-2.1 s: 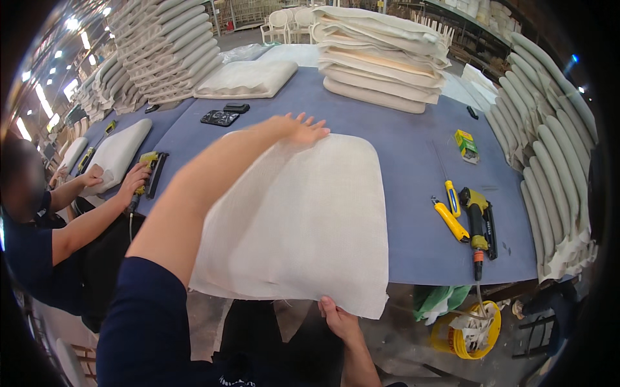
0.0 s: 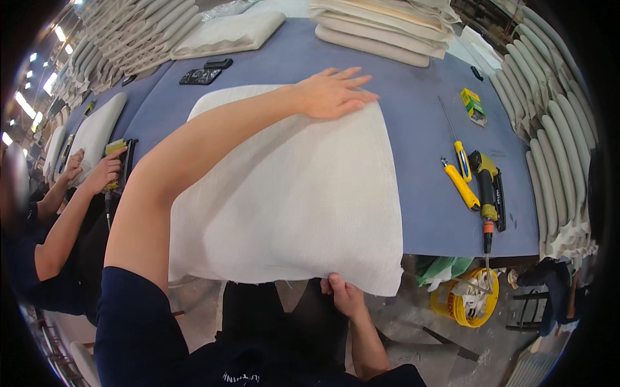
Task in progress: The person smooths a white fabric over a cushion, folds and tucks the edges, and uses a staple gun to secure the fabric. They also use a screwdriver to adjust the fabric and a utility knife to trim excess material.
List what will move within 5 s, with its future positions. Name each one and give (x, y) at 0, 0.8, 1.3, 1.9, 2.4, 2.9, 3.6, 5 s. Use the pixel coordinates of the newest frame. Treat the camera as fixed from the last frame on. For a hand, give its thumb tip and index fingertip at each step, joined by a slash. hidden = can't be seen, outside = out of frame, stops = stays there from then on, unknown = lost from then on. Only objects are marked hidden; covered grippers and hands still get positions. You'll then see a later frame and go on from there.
white fabric-covered seat cushion: (289, 184) (310, 172) (300, 174) (287, 184) (322, 200) (288, 193) (241, 205) (336, 182)
yellow and black pneumatic staple gun: (487, 189) (487, 189) (487, 189) (481, 250) (351, 312) (369, 298) (493, 209) (493, 209)
left hand: (363, 111)/(374, 98) (324, 267)/(353, 225) (333, 261)/(361, 225) (346, 256)/(376, 224) (332, 250)/(373, 223) (341, 265)/(376, 230) (162, 234)/(168, 211) (258, 259)/(272, 253)
right hand: (330, 275)/(324, 288) (314, 268)/(319, 244) (467, 209)/(476, 202) (468, 255)/(480, 240) (317, 314)/(337, 296) (351, 301)/(366, 287) (432, 199)/(435, 189) (331, 256)/(308, 253)

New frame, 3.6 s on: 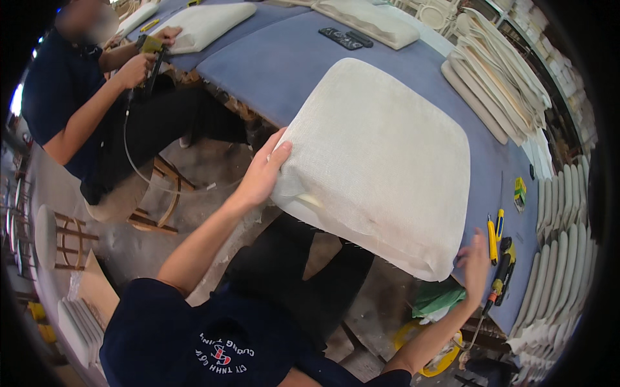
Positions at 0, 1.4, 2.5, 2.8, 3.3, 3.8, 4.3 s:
white fabric-covered seat cushion: (378, 163) (445, 189) (442, 179) (444, 181) (437, 177) (445, 185) (440, 180)
left hand: (286, 141)/(290, 126) (353, 215)/(376, 215) (346, 222)/(360, 217) (415, 142)/(420, 142) (428, 85)/(421, 80) (447, 64)/(434, 62) (473, 84)/(461, 79)
right hand: (480, 241)/(480, 237) (412, 242)/(391, 231) (398, 223)/(378, 231) (397, 226)/(378, 231) (393, 223)/(375, 225) (392, 226)/(371, 233) (390, 225)/(369, 235)

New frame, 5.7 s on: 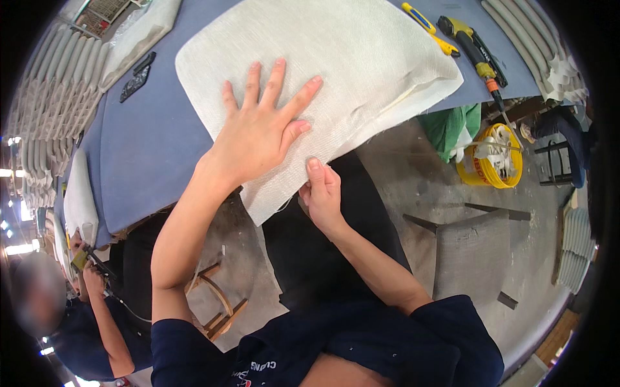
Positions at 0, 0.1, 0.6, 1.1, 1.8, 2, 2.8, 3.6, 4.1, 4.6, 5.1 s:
white fabric-covered seat cushion: (315, 73) (313, 79) (318, 66) (322, 66) (311, 82) (312, 78) (304, 68) (301, 85) stops
yellow and black pneumatic staple gun: (473, 50) (473, 50) (473, 50) (479, 49) (348, 193) (357, 184) (477, 76) (482, 62) stops
white cotton stuffing wad: hidden hidden hidden hidden hidden hidden hidden hidden (467, 141) (436, 142) (428, 184)
left hand: (303, 118)/(317, 81) (307, 129)/(323, 88) (297, 150)/(313, 97) (308, 141)/(327, 90) (297, 139)/(332, 94) (301, 140)/(334, 92) (300, 214)/(297, 192) (233, 207)/(251, 221) (361, 235)/(364, 239) (435, 159)/(432, 154) (418, 195)/(412, 194)
right hand: (314, 157)/(302, 179) (312, 159)/(300, 179) (299, 168)/(302, 189) (469, 54)/(477, 32) (323, 203)/(331, 182) (329, 199)/(334, 191) (466, 87)/(477, 75) (468, 143)/(468, 135) (473, 135)/(473, 132) (433, 169)/(432, 162) (422, 191)/(422, 184)

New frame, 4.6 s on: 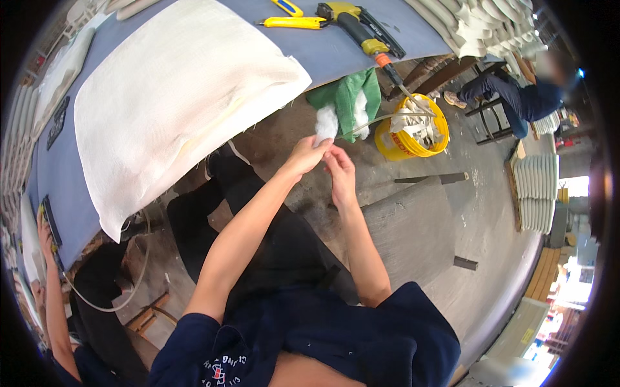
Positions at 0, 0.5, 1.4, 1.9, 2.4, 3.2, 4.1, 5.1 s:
white fabric-covered seat cushion: (182, 102) (182, 102) (182, 102) (182, 102) (182, 102) (182, 102) (167, 99) (165, 100)
white cotton stuffing wad: (326, 126) (321, 169) (236, 216) (221, 213) (212, 236) (284, 160) (303, 132) hidden
left hand: (327, 142)/(327, 138) (311, 182)/(307, 183) (233, 225)/(244, 221) (207, 223)/(228, 216) (185, 236)/(203, 216) (226, 188)/(222, 179) (261, 91)/(259, 85) (264, 86)/(260, 87)
right hand: (328, 153)/(326, 146) (314, 178)/(315, 170) (366, 99)/(369, 90) (316, 152)/(317, 136) (212, 242)/(206, 231) (277, 160)/(278, 152) (308, 141)/(307, 114) (281, 110)/(273, 95)

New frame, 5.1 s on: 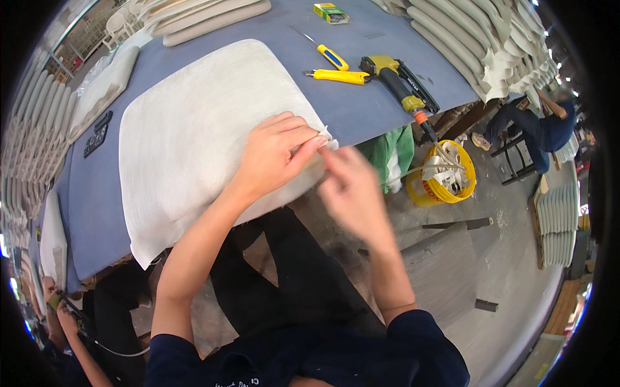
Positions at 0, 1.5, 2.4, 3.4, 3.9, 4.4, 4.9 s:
yellow and blue screwdriver: (324, 51) (334, 220) (332, 238) (315, 241) (304, 242) (329, 244) (327, 244)
right hand: (334, 164)/(328, 149) (340, 262)/(342, 233) (334, 247)/(332, 211) (325, 181)/(311, 168) (315, 177)/(302, 183) (327, 190)/(310, 185) (325, 183)/(316, 189)

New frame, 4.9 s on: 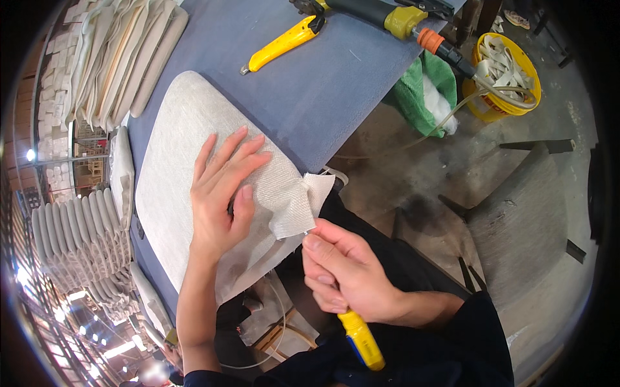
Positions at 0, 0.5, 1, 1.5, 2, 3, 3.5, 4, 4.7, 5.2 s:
white fabric-covered seat cushion: (213, 184) (217, 186) (217, 179) (217, 181) (216, 182) (226, 176) (225, 177) (233, 181) (233, 181) (225, 171)
yellow and blue screwdriver: (337, 300) (327, 277) (331, 283) (339, 286) (329, 280) (367, 269) (380, 262) (294, 251) (276, 271) (279, 282)
left hand: (244, 184)/(264, 155) (256, 179)/(278, 151) (249, 178)/(261, 150) (255, 179)/(273, 149) (259, 178)/(279, 151) (281, 174)/(280, 146) (248, 206)/(243, 188) (273, 341)/(252, 269) (268, 302)/(270, 298) (215, 302)/(197, 298)
right hand: (308, 236)/(300, 250) (308, 241)/(290, 233) (314, 247)/(295, 235) (321, 254)/(303, 238) (312, 238)/(297, 222) (364, 269)/(364, 265) (377, 275)/(375, 277) (302, 277)/(286, 259) (288, 301)/(275, 283) (282, 293)/(273, 285)

